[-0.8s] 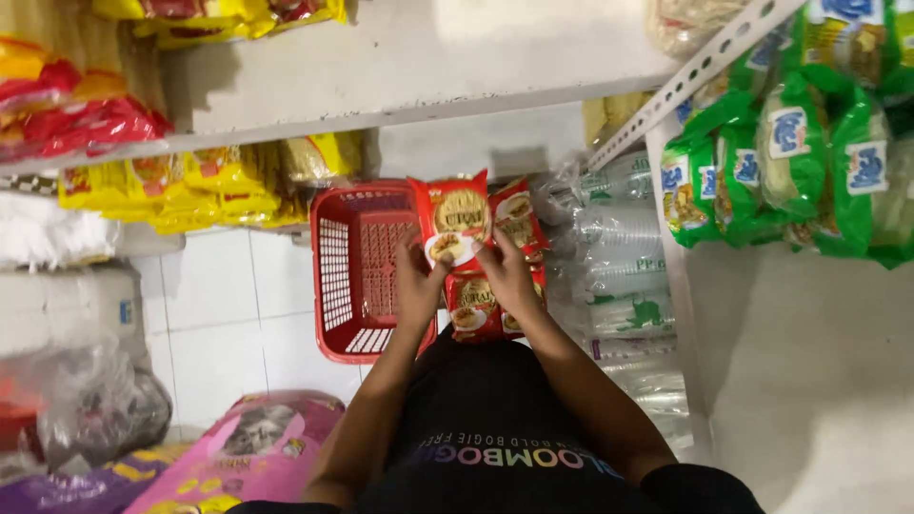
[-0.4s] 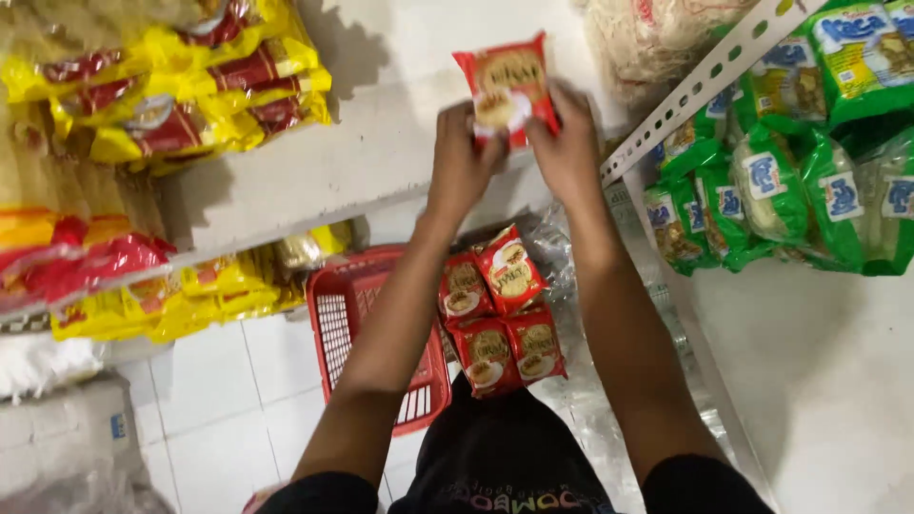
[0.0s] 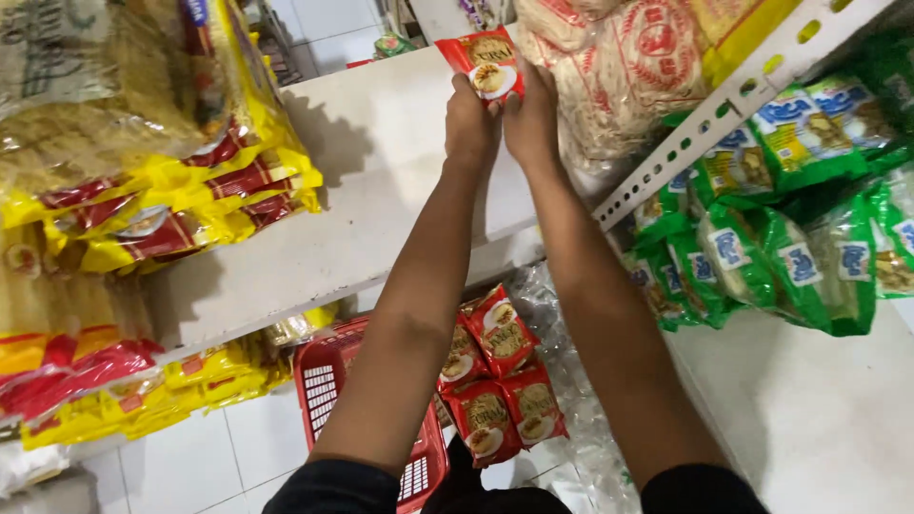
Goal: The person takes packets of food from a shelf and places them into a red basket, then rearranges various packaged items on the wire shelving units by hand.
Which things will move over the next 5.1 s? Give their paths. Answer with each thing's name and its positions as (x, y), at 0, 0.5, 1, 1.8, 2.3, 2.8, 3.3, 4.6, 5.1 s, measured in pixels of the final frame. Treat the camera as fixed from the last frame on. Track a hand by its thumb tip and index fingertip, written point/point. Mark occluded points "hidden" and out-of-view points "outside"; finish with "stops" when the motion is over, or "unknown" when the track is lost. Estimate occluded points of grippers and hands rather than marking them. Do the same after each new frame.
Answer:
red noodle packet: (486, 66) (502, 89) stops
red noodle packet: (501, 330) (501, 330) (490, 336) (431, 269) (412, 100) (436, 82) stops
red noodle packet: hidden hidden hidden (502, 336) (502, 336) (502, 336) (490, 324) (535, 167) (414, 245)
left hand: (494, 104)/(472, 86) (509, 307)/(507, 296) (499, 368)/(483, 360) (437, 303)/(407, 254) (428, 133)/(399, 96) (438, 103)/(403, 64) (469, 366)/(464, 351) (519, 201)/(493, 159) (463, 306)/(464, 297)
right hand: (518, 94)/(522, 55) (534, 344)/(535, 330) (506, 353)/(518, 330) (458, 287)/(478, 244) (441, 127)/(447, 98) (545, 314)/(542, 307) (505, 333)/(512, 316) (571, 194)/(592, 166) (516, 353)/(515, 340)

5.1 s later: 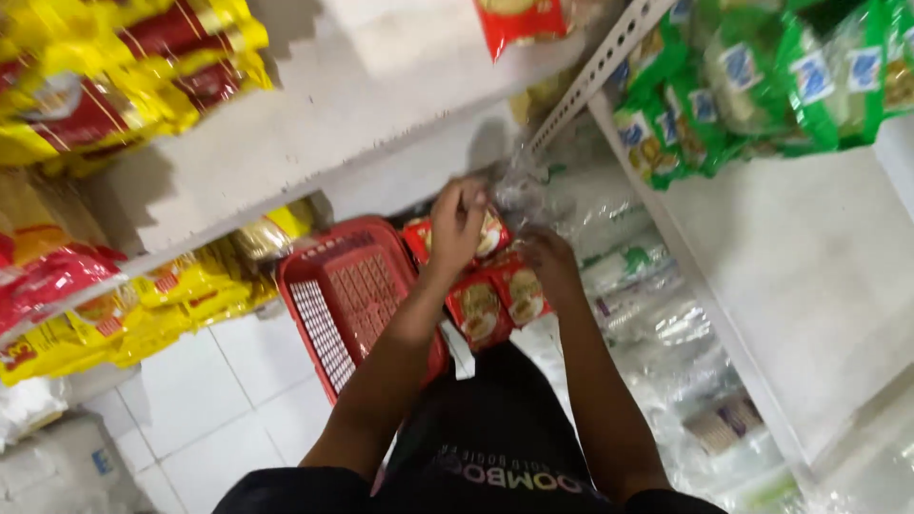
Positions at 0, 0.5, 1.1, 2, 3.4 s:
red noodle packet: (421, 240) (432, 247) (483, 218) outside hidden
left hand: (480, 195)/(479, 186) (435, 266)/(420, 261) (479, 261)/(461, 246) (461, 39)/(435, 29) (474, 326)/(475, 333)
right hand: (532, 241)/(528, 229) (453, 253)/(460, 233) (501, 255)/(504, 219) (530, 40)/outside (494, 329)/(511, 310)

